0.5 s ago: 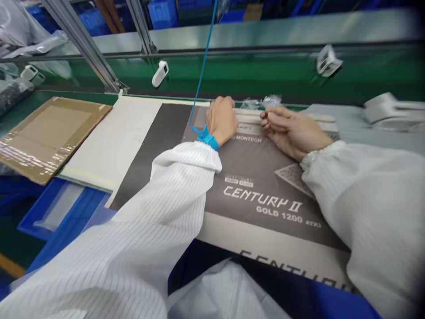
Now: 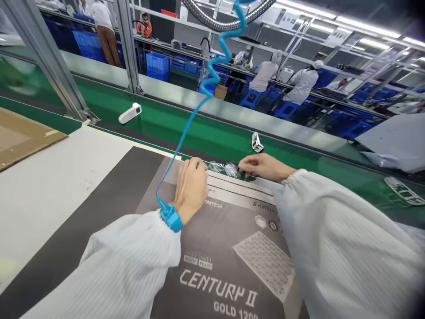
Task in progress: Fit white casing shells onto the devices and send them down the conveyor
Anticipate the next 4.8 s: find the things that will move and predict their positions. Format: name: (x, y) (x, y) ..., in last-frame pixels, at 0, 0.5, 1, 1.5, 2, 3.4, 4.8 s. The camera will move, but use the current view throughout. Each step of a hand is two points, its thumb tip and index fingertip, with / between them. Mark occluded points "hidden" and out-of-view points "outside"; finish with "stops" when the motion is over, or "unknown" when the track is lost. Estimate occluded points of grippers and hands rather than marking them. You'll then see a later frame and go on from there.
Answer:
white handheld device with green circuit board: (257, 143) (243, 151) (255, 183) (252, 193) (249, 194) (231, 170) (220, 183)
white casing shell: hidden hidden hidden (324, 205) (313, 205) (224, 215) (223, 208)
left hand: (204, 174)/(208, 172) (208, 170)/(211, 166) (244, 200)/(242, 181) (282, 220)/(263, 209) (280, 220)/(260, 208) (250, 188)/(241, 186) (225, 214)/(214, 196)
right hand: (241, 168)/(242, 168) (260, 143)/(259, 136) (277, 168)/(264, 172) (313, 217)/(309, 214) (321, 219)/(315, 210) (231, 207)/(227, 205) (228, 207)/(230, 202)

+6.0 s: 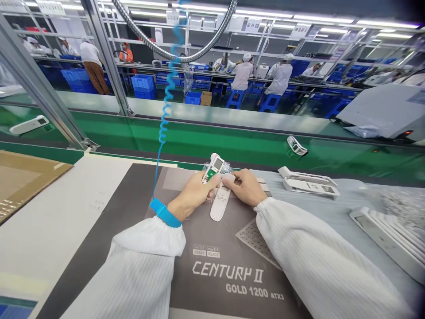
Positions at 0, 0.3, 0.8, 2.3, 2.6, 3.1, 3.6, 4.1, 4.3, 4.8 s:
white handheld device with green circuit board: (212, 170) (228, 155) (288, 167) (275, 165) (196, 139) (133, 126) stops
white handheld device with green circuit board: (297, 145) (297, 145) (297, 145) (297, 145) (297, 145) (297, 145) (244, 138) (236, 161) (235, 177) (219, 171)
white casing shell: (222, 203) (235, 192) (288, 178) (275, 170) (196, 139) (133, 126) stops
left hand: (225, 177)/(220, 185) (213, 164)/(219, 176) (234, 186)/(231, 178) (231, 193)/(224, 178) (183, 149)/(183, 143) (196, 161)/(192, 149) (210, 185)/(211, 179) (223, 173)/(218, 164) (233, 184)/(235, 185) (234, 175)/(227, 172)

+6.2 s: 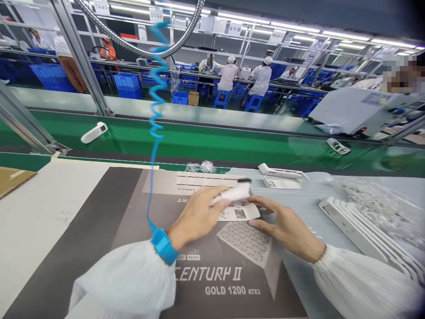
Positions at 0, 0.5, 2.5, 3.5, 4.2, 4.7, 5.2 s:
white handheld device with green circuit board: (232, 192) (243, 192) (157, 131) (138, 128) stops
white casing shell: (238, 213) (243, 201) (157, 131) (138, 128) stops
white casing shell: (282, 172) (282, 172) (282, 172) (282, 172) (282, 172) (284, 170) (292, 197)
white casing shell: hidden hidden (288, 172) (288, 172) (288, 172) (285, 171) (292, 200)
left hand: (227, 201)/(231, 191) (235, 208)/(235, 191) (165, 134)/(162, 135) (188, 181)/(188, 177) stops
right hand: (249, 219)/(245, 198) (256, 176)/(238, 182) (221, 172)/(215, 169) (211, 181)/(207, 178) (217, 180)/(214, 178) (285, 174)/(280, 167) (293, 204)/(282, 196)

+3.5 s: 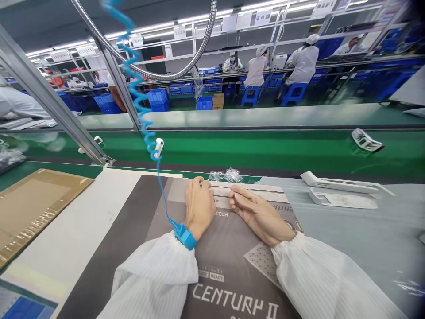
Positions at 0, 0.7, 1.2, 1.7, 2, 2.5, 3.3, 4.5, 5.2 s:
white casing shell: (345, 184) (345, 184) (340, 182) (351, 225) (383, 260) stops
white casing shell: (345, 186) (345, 186) (341, 185) (351, 230) (383, 264) stops
right hand: (235, 194)/(231, 189) (242, 193)/(238, 189) (346, 187)/(336, 177) (361, 233)/(342, 217) (357, 231)/(350, 205) (226, 201)/(222, 193) (228, 201)/(224, 194) (228, 212)/(226, 194) (226, 206)/(225, 195)

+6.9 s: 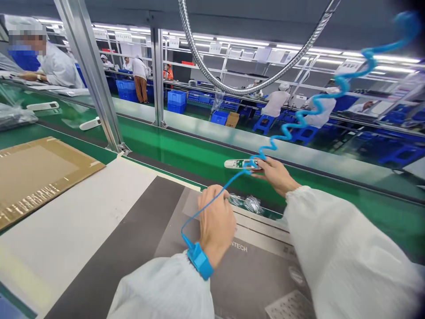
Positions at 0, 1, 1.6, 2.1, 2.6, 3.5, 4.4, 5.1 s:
white handheld device with green circuit board: (242, 164) (275, 222) hidden hidden hidden hidden hidden (279, 218)
white casing shell: (383, 271) (383, 271) (383, 271) (370, 264) (388, 250) (314, 248) (391, 285) (269, 214)
left hand: (223, 201)/(229, 197) (260, 214)/(251, 203) (274, 225)/(268, 221) (290, 245)/(277, 232) (296, 250)/(276, 230) (271, 236)/(267, 218) (287, 249)/(262, 227) (235, 201)/(226, 194)
right hand: (255, 160)/(251, 160) (261, 204)/(261, 205) outside (382, 273)/(364, 258) (357, 237)/(348, 223) (281, 234)/(275, 212) (314, 222)/(291, 225) (278, 219)/(264, 212)

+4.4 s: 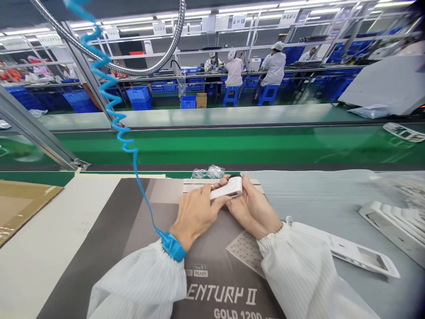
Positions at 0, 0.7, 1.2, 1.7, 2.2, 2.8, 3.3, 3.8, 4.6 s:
white handheld device with green circuit board: hidden (181, 176) (114, 139) stops
white casing shell: (227, 192) (184, 176) (114, 139) stops
white casing shell: (345, 248) (345, 248) (345, 248) (326, 240) (295, 192) (299, 190) (291, 191) (288, 195) (286, 194)
white casing shell: (345, 253) (345, 253) (345, 253) (345, 253) (345, 253) (357, 231) hidden hidden (349, 215)
left hand: (231, 198)/(219, 190) (194, 177)/(188, 173) (164, 157)/(161, 158) (192, 186)/(192, 186) (193, 187)/(195, 189) (192, 187)/(194, 188) (192, 187)/(194, 189) (193, 188)/(195, 189) (196, 188)/(196, 190)
right hand: (244, 170)/(230, 179) (226, 178)/(219, 176) (216, 187)/(213, 184) (330, 251)/(318, 233) (297, 185)/(294, 190) (338, 225)/(357, 236) (302, 174)/(301, 174) (290, 199)/(287, 192) (330, 182)/(329, 184)

